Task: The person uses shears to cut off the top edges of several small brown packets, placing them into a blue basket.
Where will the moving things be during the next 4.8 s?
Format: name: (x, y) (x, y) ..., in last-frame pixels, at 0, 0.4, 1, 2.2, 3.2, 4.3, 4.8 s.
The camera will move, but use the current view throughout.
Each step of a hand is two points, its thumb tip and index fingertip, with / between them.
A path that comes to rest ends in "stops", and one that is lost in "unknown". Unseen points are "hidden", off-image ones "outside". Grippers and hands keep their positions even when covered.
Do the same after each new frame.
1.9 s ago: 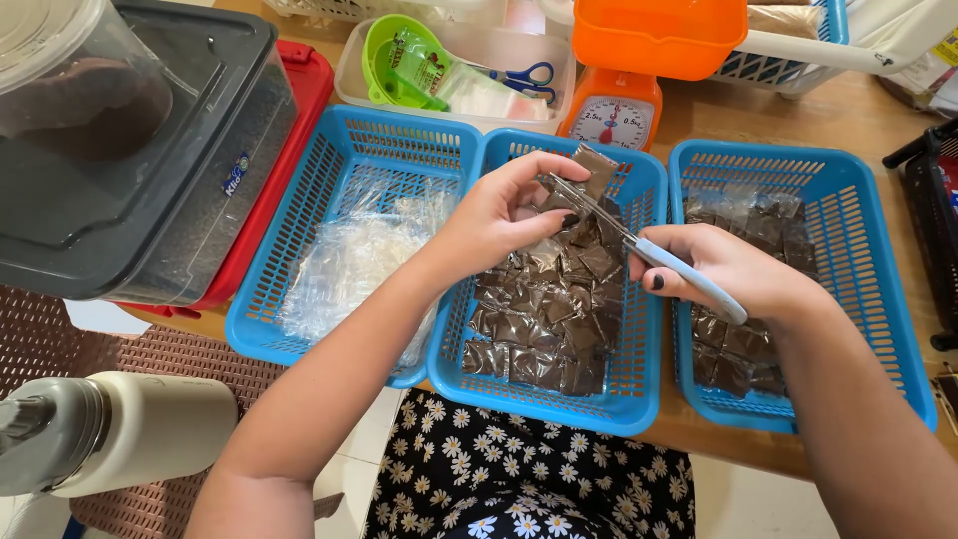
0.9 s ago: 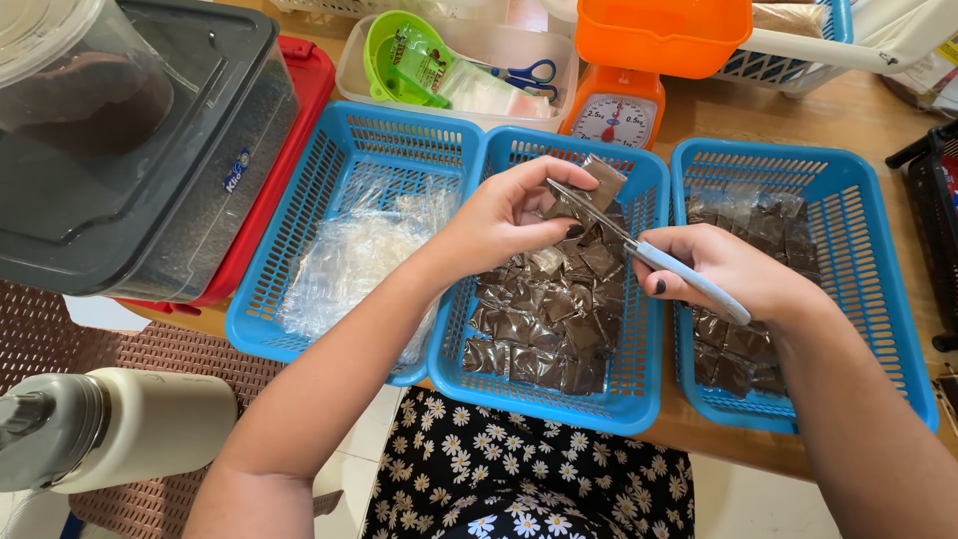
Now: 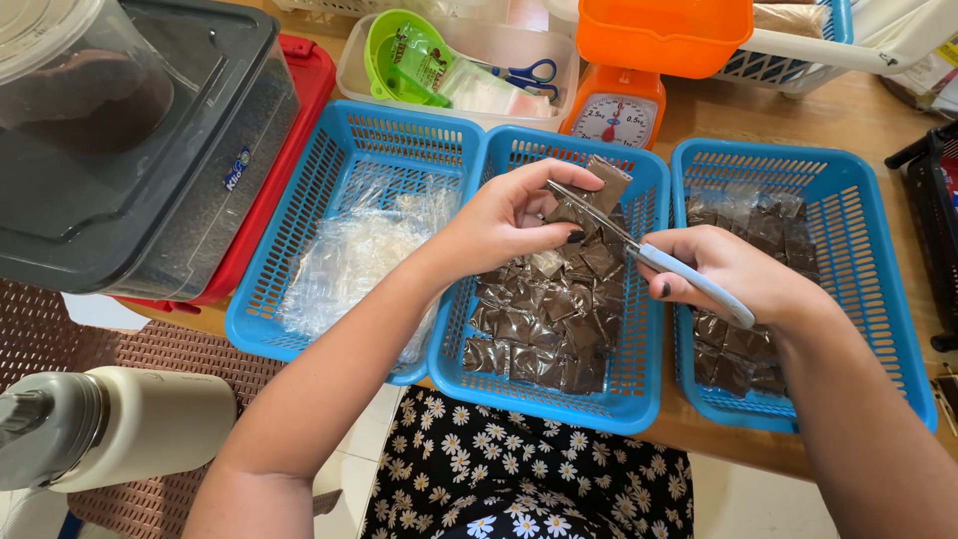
shears with light blue handles: (641, 250) (637, 252) (641, 254) (656, 231) (658, 194) (638, 250) (640, 253)
strip of small brown packets: (590, 199) (592, 207) (592, 211) (589, 234) (598, 231) (581, 188) (582, 189)
left hand: (574, 231)/(597, 190) (578, 239)/(599, 198) (576, 239)/(595, 192) (583, 253)/(613, 184) (586, 247)/(601, 238) (564, 218)/(590, 187) (564, 219)/(588, 186)
right hand: (652, 285)/(667, 292) (649, 288)/(655, 295) (656, 293)/(670, 296) (649, 270)/(644, 271) (636, 233)/(634, 233) (636, 294)/(657, 291) (642, 297)/(656, 296)

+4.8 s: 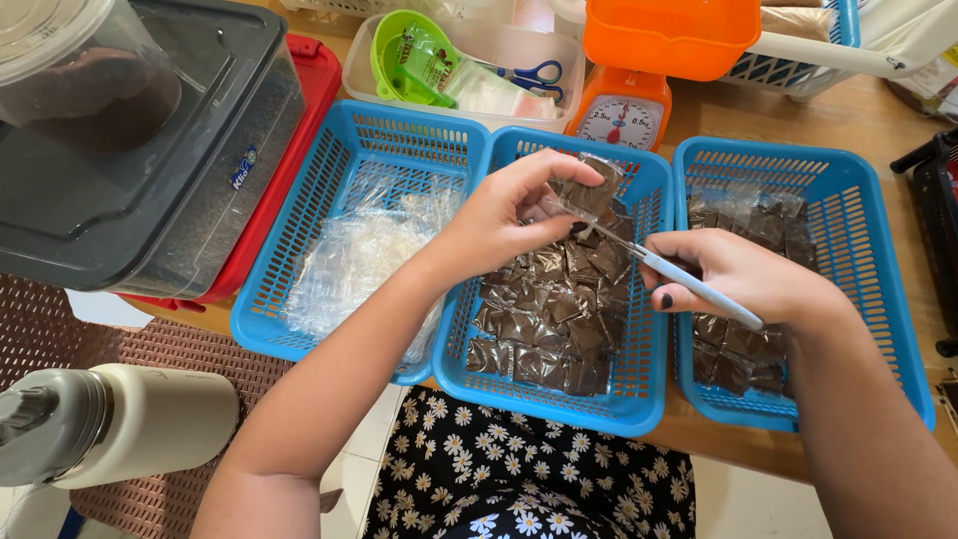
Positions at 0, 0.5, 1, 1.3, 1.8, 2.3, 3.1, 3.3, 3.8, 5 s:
shears with light blue handles: (645, 255) (645, 256) (639, 256) (643, 255) (638, 256) (635, 258) (637, 261) (633, 265) (635, 265) (834, 245)
strip of small brown packets: (588, 190) (590, 191) (593, 194) (589, 191) (592, 195) (597, 201) (601, 208) (602, 217) (604, 218) hidden
left hand: (569, 220)/(595, 187) (570, 222)/(597, 189) (569, 228)/(601, 191) (572, 223)/(599, 184) (571, 230)/(602, 187) (574, 235)/(607, 195) (583, 242)/(612, 196) (590, 248)/(614, 202) (588, 252)/(611, 196) (531, 238)/(572, 210)
right hand: (647, 299)/(661, 298) (646, 296)/(672, 296) (639, 301)/(668, 297) (640, 300)/(671, 296) (638, 302)/(666, 299) (628, 306)/(666, 295) (631, 308)/(676, 296) (636, 309)/(667, 297) (640, 318)/(673, 296) (816, 292)/(794, 284)

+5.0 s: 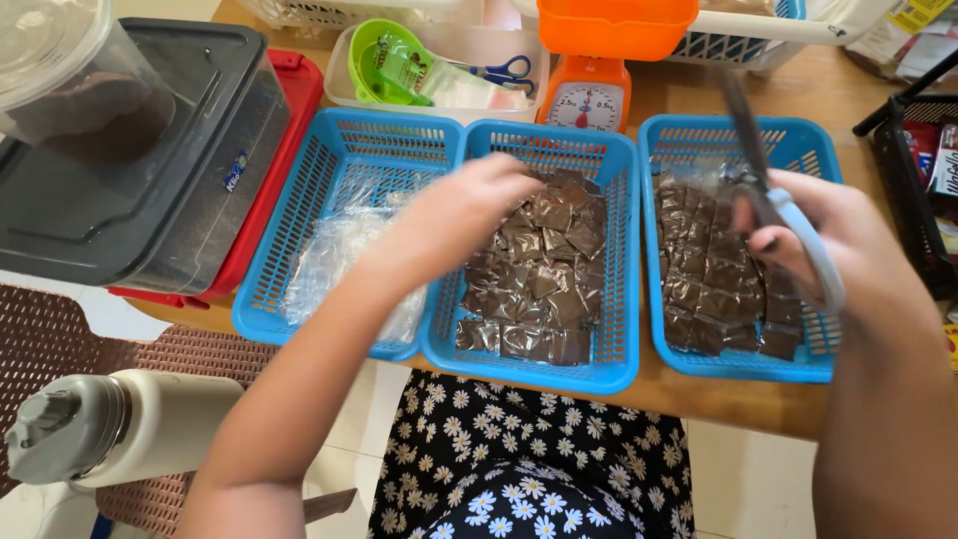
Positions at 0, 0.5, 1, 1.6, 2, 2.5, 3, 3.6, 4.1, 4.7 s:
shears with light blue handles: (769, 195) (870, 285) (901, 324) (902, 301) (749, 207) (635, 151) (616, 129) (648, 112) (635, 110) (640, 151)
strip of small brown packets: hidden hidden hidden (756, 267) (648, 229) (566, 200) (563, 205) (565, 186) (554, 187) (541, 184)
left hand: (502, 216)/(537, 186) (363, 199)/(371, 179) (701, 258)/(714, 266) (726, 263)/(744, 261) (634, 219)/(645, 215) (537, 189)/(540, 197) (553, 223)/(554, 183) (541, 199)/(564, 169) (542, 201)/(559, 183) (539, 197)/(554, 180)
right hand: (752, 237)/(743, 237) (825, 300)/(851, 298) (866, 342)/(867, 337) (853, 306)/(858, 319) (709, 223)/(683, 224) (590, 214)/(604, 193) (580, 184)/(581, 151) (594, 167)/(606, 129) (583, 165)/(593, 125) (626, 185)/(625, 194)

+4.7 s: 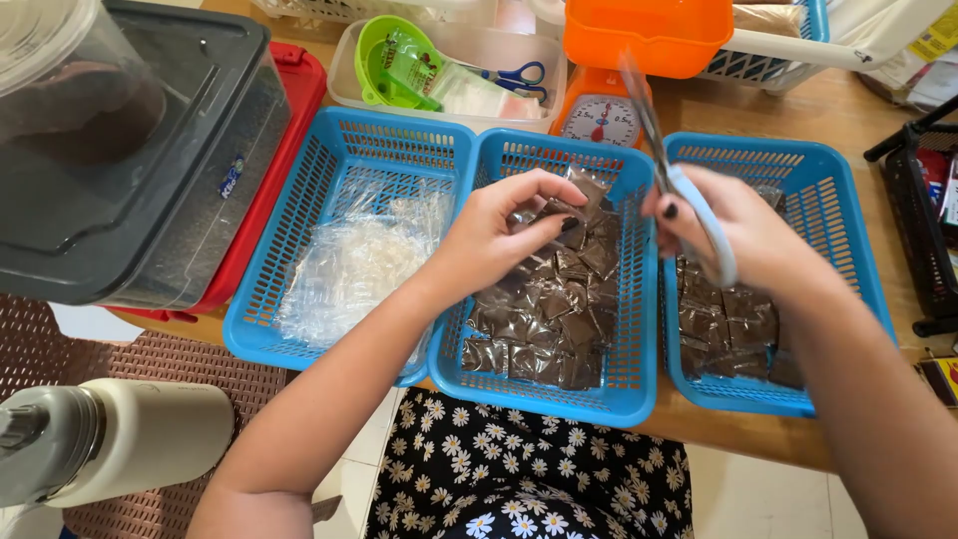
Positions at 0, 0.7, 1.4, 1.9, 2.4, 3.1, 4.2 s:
shears with light blue handles: (669, 175) hidden hidden hidden (660, 259) (624, 246) (625, 245)
strip of small brown packets: (566, 207) (544, 179) (561, 192) (564, 194) (555, 192) (557, 195) (558, 202)
left hand: (562, 221)/(580, 204) (541, 198)/(557, 171) (547, 213)/(568, 185) (554, 217)/(576, 191) (555, 211)/(567, 185) (554, 216)/(570, 188) (560, 221)/(572, 190)
right hand: (655, 212)/(649, 218) (949, 433)/(955, 477) unknown

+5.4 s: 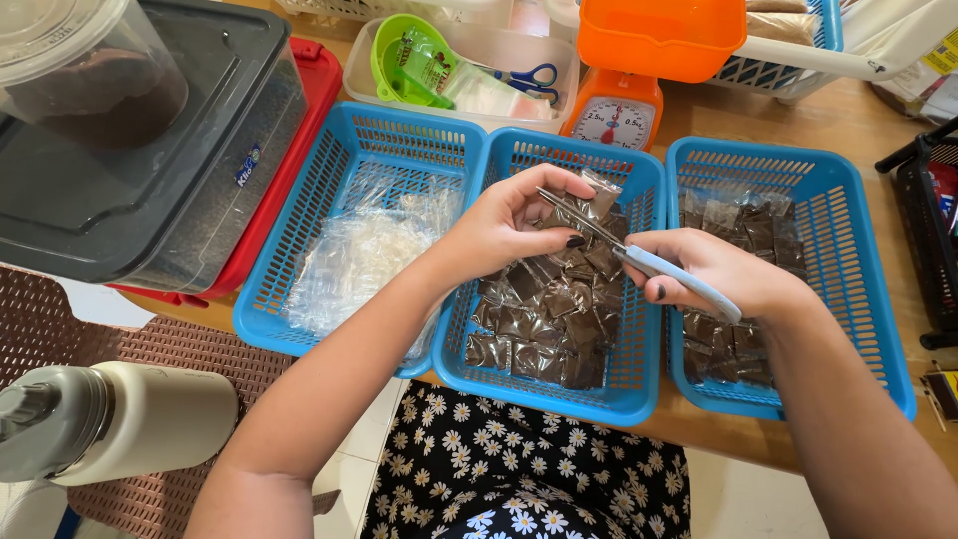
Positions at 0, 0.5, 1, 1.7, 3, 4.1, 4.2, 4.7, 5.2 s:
shears with light blue handles: (627, 252) (626, 249) (623, 250) (624, 228) (652, 185) (635, 239) stops
strip of small brown packets: (576, 210) (577, 210) (581, 219) (579, 232) (592, 225) (570, 190) (569, 188) (575, 195) (575, 195)
left hand: (573, 234)/(586, 198) (573, 233)/(585, 191) (581, 241)/(594, 194) (585, 251)/(602, 197) (577, 241)/(600, 219) (561, 215)/(582, 181) (560, 214)/(582, 179) (565, 221)/(587, 185) (566, 220)/(587, 182)
right hand: (646, 289)/(657, 291) (644, 286)/(656, 289) (630, 291)/(646, 291) (610, 262)/(618, 268) (620, 219)/(625, 216) (641, 275)/(639, 281) (641, 276)/(638, 281) (636, 275)/(647, 284) (634, 273)/(658, 282)

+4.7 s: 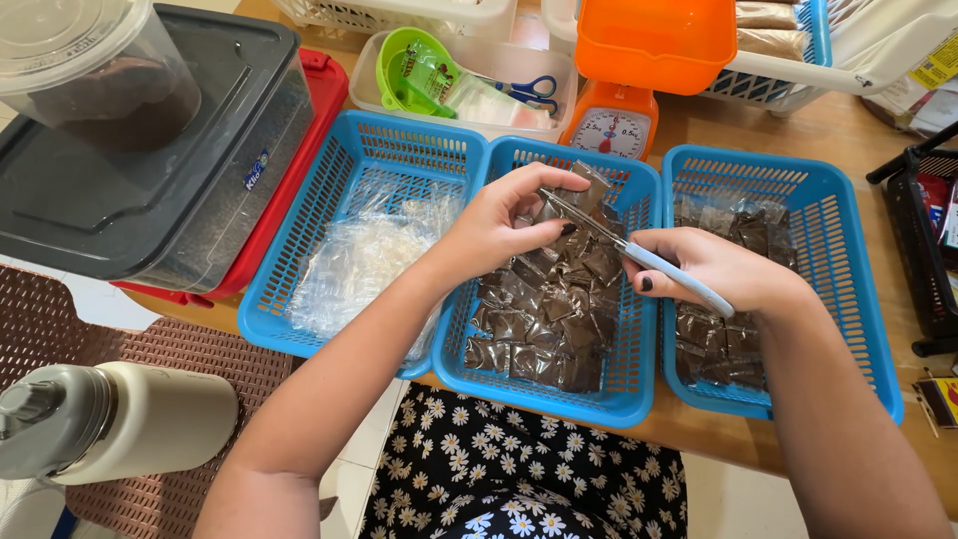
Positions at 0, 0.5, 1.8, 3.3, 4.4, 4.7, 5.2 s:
shears with light blue handles: (629, 249) (627, 247) (627, 251) (626, 240) (657, 186) (651, 217) (634, 248)
strip of small brown packets: (572, 201) (572, 200) (577, 215) (576, 239) (580, 227) (559, 183) (564, 194)
left hand: (562, 225)/(583, 191) (563, 225)/(583, 188) (570, 236)/(589, 194) (586, 251)/(603, 188) (576, 241)/(600, 214) (558, 204)/(576, 183) (565, 218)/(581, 175)
right hand: (631, 279)/(642, 289) (629, 277)/(652, 287) (632, 284)/(654, 290) (616, 273)/(633, 277) (638, 216)/(636, 222) (644, 241)/(642, 253) (646, 280)/(638, 287)

